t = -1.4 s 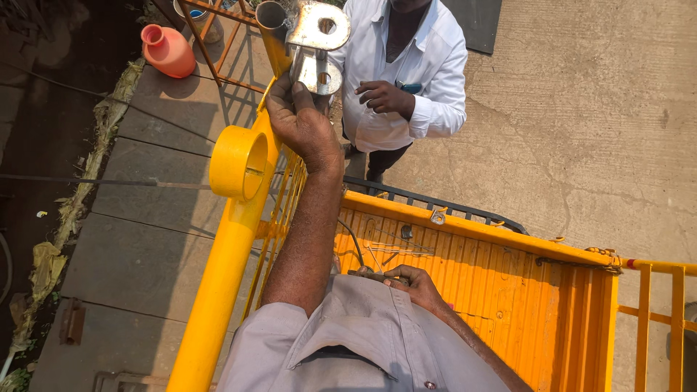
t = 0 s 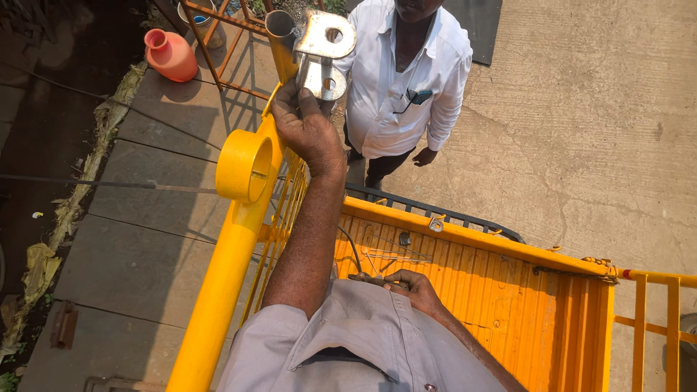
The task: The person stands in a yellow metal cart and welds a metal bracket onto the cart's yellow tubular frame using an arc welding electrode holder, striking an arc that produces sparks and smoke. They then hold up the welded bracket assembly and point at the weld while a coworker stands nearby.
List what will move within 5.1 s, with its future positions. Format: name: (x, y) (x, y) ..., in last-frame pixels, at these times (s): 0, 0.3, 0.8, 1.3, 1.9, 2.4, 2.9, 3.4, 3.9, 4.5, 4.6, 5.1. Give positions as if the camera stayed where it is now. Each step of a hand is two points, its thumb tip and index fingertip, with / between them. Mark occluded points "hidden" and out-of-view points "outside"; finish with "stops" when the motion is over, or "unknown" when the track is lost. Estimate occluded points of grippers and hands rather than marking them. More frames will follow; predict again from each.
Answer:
metal angle bracket with hole: (322, 82) (322, 82) (321, 82) (320, 83) (321, 83) (321, 83) (320, 82) (339, 120) (355, 181) (376, 178) (374, 168) (338, 93)
welding electrode holder with cable: (380, 282) (380, 283) (379, 280) (379, 280) (379, 280) (377, 281) (377, 280) (386, 238) (364, 204) (369, 211) (366, 207) (369, 259)
left hand: (304, 92)/(297, 81) (304, 93)/(297, 82) (302, 93)/(296, 82) (301, 93)/(295, 83) (301, 94)/(295, 83) (300, 94)/(295, 85) (300, 92)/(295, 83) (321, 126)/(316, 114) (351, 182)/(352, 173) (364, 183)/(361, 154) (360, 169)/(359, 148) (330, 103)/(319, 81)
right hand: (386, 288)/(386, 283) (386, 288)/(386, 283) (386, 287)/(386, 282) (386, 287)/(386, 282) (385, 287)/(385, 281) (384, 288)/(384, 284) (385, 288)/(385, 283) (389, 242)/(393, 220) (372, 213)/(366, 187) (383, 179)/(376, 194) (380, 188)/(373, 193) (385, 250)/(380, 249)

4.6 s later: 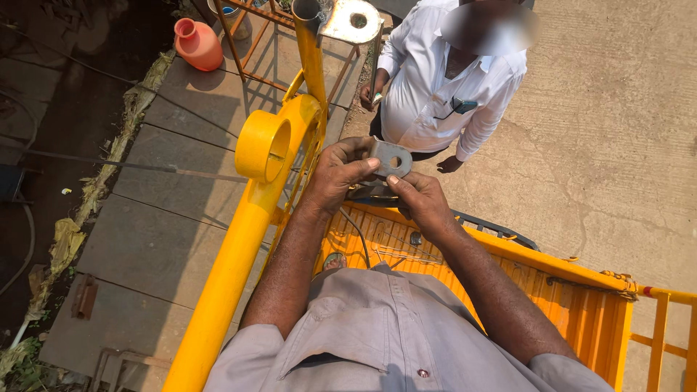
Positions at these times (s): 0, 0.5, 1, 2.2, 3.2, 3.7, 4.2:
metal angle bracket with hole: (389, 160) (357, 84) (343, 66) stops
welding electrode holder with cable: (378, 199) (378, 252) (385, 251) (384, 249) (385, 247) (385, 244) (383, 161)
left hand: (374, 160)/(375, 139) (348, 93)/(339, 71) (328, 73)/(311, 70) (319, 86)/(313, 71) (328, 82)/(314, 72) stops
right hand: (394, 180)/(386, 185) (395, 244)/(390, 243) (400, 246)/(395, 245) (398, 246)/(393, 244) (398, 245)/(394, 242) (395, 241)/(393, 232) (382, 168)/(387, 93)

